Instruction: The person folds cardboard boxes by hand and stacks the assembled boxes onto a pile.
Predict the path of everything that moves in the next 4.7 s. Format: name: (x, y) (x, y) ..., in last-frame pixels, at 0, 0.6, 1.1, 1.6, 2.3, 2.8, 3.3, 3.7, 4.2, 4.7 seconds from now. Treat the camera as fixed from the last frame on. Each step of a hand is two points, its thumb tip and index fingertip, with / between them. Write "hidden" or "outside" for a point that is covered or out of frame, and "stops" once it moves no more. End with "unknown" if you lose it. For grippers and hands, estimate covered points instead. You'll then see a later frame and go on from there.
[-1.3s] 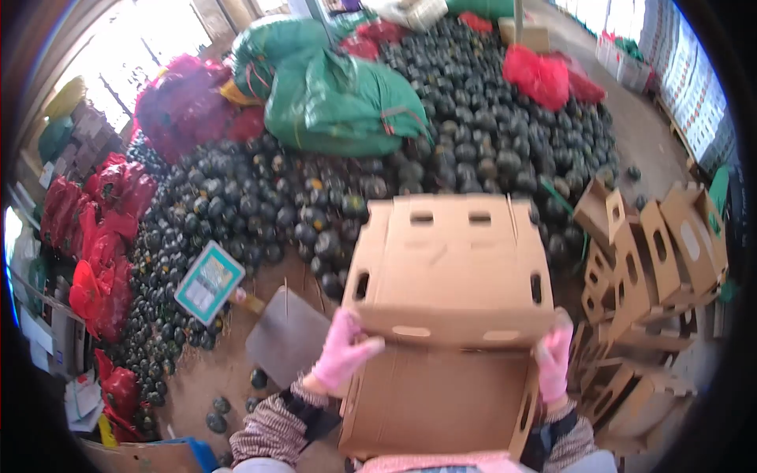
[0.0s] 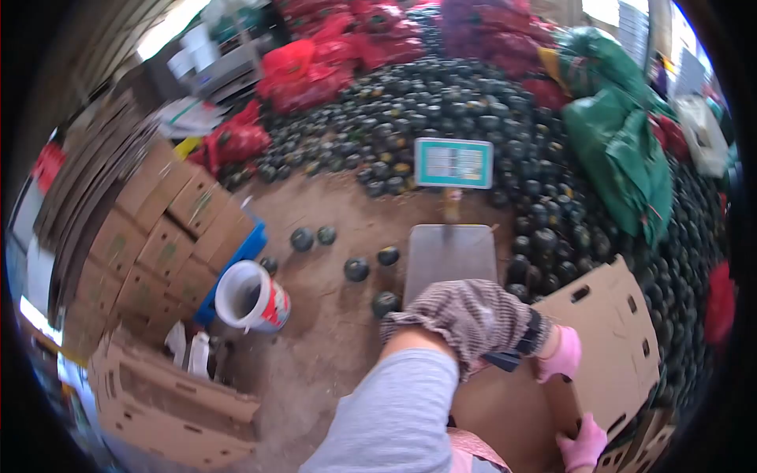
folded cardboard tray box: (523, 414) (539, 410) (431, 216) (354, 211) stops
die-cut cardboard box blank: (601, 339) (601, 339) (601, 339) (539, 384) (551, 391) (545, 394) (566, 385) (590, 382) (519, 417) (536, 396)
left hand: (539, 381)/(553, 374) (553, 378)/(564, 370) (408, 294)/(402, 267) (505, 338)/(501, 301) (489, 398)/(525, 379) (496, 395)/(515, 370) (529, 327)/(540, 301) (528, 327)/(533, 315) (451, 406)/(463, 393) (518, 392)/(532, 376)
right hand: (559, 438)/(581, 425) (579, 442)/(598, 432) (549, 461)/(569, 448) outside/(584, 453) outside/(596, 465) outside outside unknown

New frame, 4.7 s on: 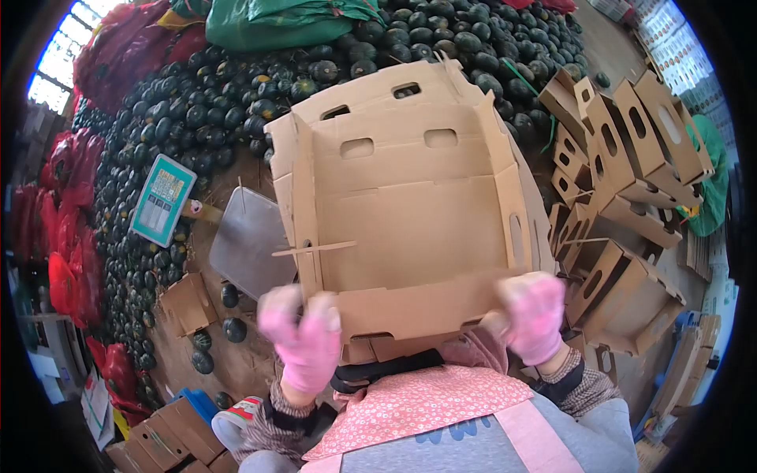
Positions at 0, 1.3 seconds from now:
die-cut cardboard box blank: (408, 236) (407, 289)
left hand: (338, 310)/(318, 294) (318, 234)/(320, 221)
right hand: (485, 313)/(503, 274) (514, 233)/(501, 226)

